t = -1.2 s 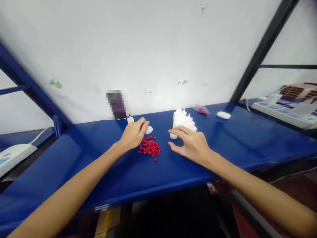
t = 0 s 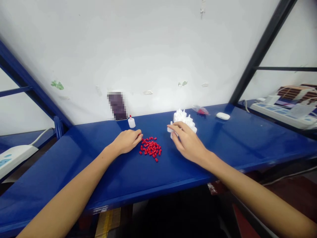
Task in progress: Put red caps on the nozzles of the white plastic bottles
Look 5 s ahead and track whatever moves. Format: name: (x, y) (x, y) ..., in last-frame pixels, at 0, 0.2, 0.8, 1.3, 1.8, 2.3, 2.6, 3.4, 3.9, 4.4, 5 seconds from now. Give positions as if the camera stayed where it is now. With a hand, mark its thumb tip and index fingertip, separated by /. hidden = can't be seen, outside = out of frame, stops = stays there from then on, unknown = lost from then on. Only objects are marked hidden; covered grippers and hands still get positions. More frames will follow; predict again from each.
white plastic bottle with red cap: (132, 122) (132, 122) (134, 125) (134, 126) (134, 126) (134, 126) (134, 126) (137, 127) (150, 128) (143, 131) (143, 131)
left hand: (142, 135)/(137, 140) (146, 139)/(138, 144) (133, 120)/(134, 118) (156, 133)/(156, 130) (157, 143)/(157, 143) (137, 132)/(137, 136) (144, 140)/(137, 145) (137, 124)/(136, 123) (148, 125)/(146, 127) (155, 142)/(156, 143) (146, 139)/(134, 144)
right hand: (174, 133)/(168, 128) (179, 133)/(173, 128) (172, 138)/(170, 139) (159, 142)/(163, 138) (156, 142)/(154, 146) (178, 132)/(174, 129) (179, 128)/(173, 124) (174, 135)/(169, 130) (150, 139)/(147, 126) (150, 144)/(147, 141) (186, 146)/(181, 143)

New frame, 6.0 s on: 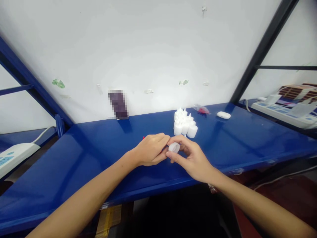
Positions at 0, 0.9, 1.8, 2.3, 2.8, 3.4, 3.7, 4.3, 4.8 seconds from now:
white plastic bottle: (192, 131) (192, 131) (192, 131) (192, 131) (192, 131) (192, 131) (192, 131) (192, 131) (187, 141)
left hand: (170, 150)/(166, 150) (148, 137)/(149, 134) (148, 135)/(147, 136) (152, 131)/(153, 133) (157, 138)/(156, 138) (159, 138)/(158, 140) (157, 134)/(157, 134) (154, 132)/(155, 132) (154, 132)/(154, 132)
right hand: (169, 154)/(167, 146) (186, 140)/(181, 136) (180, 144)/(175, 140) (182, 144)/(178, 138) (181, 145)/(176, 143) (200, 126)/(194, 122) (196, 126)/(192, 123) (196, 128)/(193, 124) (185, 148)/(180, 141)

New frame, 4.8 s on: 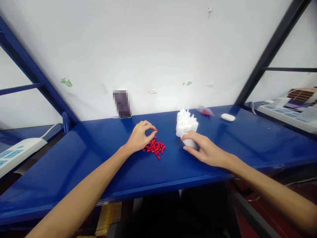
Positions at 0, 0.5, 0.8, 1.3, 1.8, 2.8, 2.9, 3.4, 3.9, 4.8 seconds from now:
white plastic bottle: (189, 141) (187, 142) (176, 138) (156, 123) (156, 125) (154, 129) (155, 129) (166, 127) (160, 128) (158, 130)
small red cap: (157, 130) (157, 132) (156, 129) (144, 121) (149, 123) hidden hidden hidden hidden hidden
left hand: (156, 132)/(156, 132) (157, 133)/(157, 133) (155, 130)/(156, 131) (145, 122)/(143, 121) (150, 124)/(149, 122) (157, 131)/(154, 130) (158, 130)/(155, 131) (140, 127)/(138, 127) (147, 136)/(147, 136) (154, 129)/(155, 124)
right hand: (187, 148)/(182, 142) (182, 145)/(178, 142) (168, 130)/(166, 134) (151, 114)/(151, 119) (153, 125)/(150, 124) (148, 125)/(157, 135) (147, 125)/(156, 134) (165, 118)/(160, 121) (159, 122)/(157, 131) (156, 122)/(156, 133)

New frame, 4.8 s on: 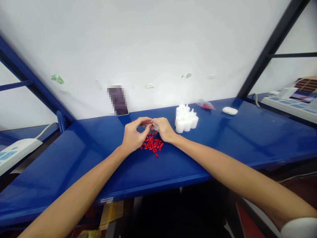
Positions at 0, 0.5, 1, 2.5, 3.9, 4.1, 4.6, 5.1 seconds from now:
white plastic bottle: (155, 127) (153, 126) (152, 124) (134, 124) stops
small red cap: hidden hidden (147, 118) (132, 118) stops
left hand: (151, 125)/(152, 121) (149, 127)/(153, 122) (146, 120)/(146, 115) (155, 134)/(155, 134) (150, 124)/(151, 119) (129, 111)/(128, 109) (132, 117)/(132, 112) (141, 123)/(143, 124)
right hand: (153, 118)/(154, 130) (149, 123)/(153, 131) (151, 119)/(149, 122) (156, 122)/(153, 121) (149, 121)/(149, 129) (151, 116)/(152, 125) (152, 119)/(157, 128) (153, 133)/(150, 135)

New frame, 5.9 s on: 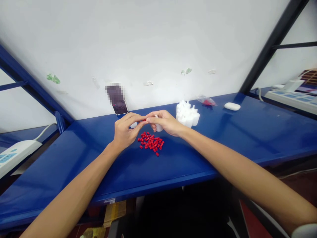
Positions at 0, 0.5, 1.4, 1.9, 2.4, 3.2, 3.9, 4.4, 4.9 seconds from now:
white plastic bottle: (158, 124) (156, 125) (157, 124) hidden hidden (134, 122) (135, 126) stops
left hand: (147, 123)/(147, 120) (147, 126)/(146, 127) (148, 124)/(147, 124) (153, 127)/(153, 127) (151, 126)/(153, 126) (129, 114)/(130, 111) (136, 128)/(136, 128) (138, 121)/(139, 121) (141, 124)/(132, 133)
right hand: (146, 120)/(145, 123) (147, 126)/(151, 131) (151, 125)/(151, 129) (153, 125)/(157, 129) (149, 125)/(149, 126) (151, 120)/(149, 122) (151, 122)/(149, 124) (167, 107)/(163, 110) (199, 106)/(198, 100)

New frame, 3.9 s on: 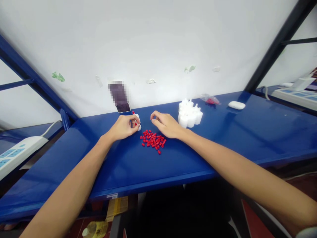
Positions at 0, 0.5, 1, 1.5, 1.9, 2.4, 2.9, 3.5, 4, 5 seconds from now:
white plastic bottle: hidden hidden (200, 106) (198, 114) (202, 115) (202, 114) (211, 123) (193, 141) (190, 143) (156, 125)
left hand: (138, 126)/(138, 126) (140, 119)/(141, 119) (143, 122)/(134, 131) (142, 122)/(137, 131) (142, 121)/(137, 131) (143, 122)/(137, 131) (159, 137)/(159, 137) (163, 155)/(167, 144) (162, 150)/(162, 150) (150, 125)/(151, 126)
right hand: (153, 120)/(151, 122) (169, 105)/(165, 108) (202, 104)/(201, 98) (200, 109)/(198, 106) (203, 107)/(203, 104) (203, 106)/(204, 103) (213, 115)/(210, 114) (188, 137)/(182, 141) (182, 137)/(178, 141) (144, 124)/(156, 132)

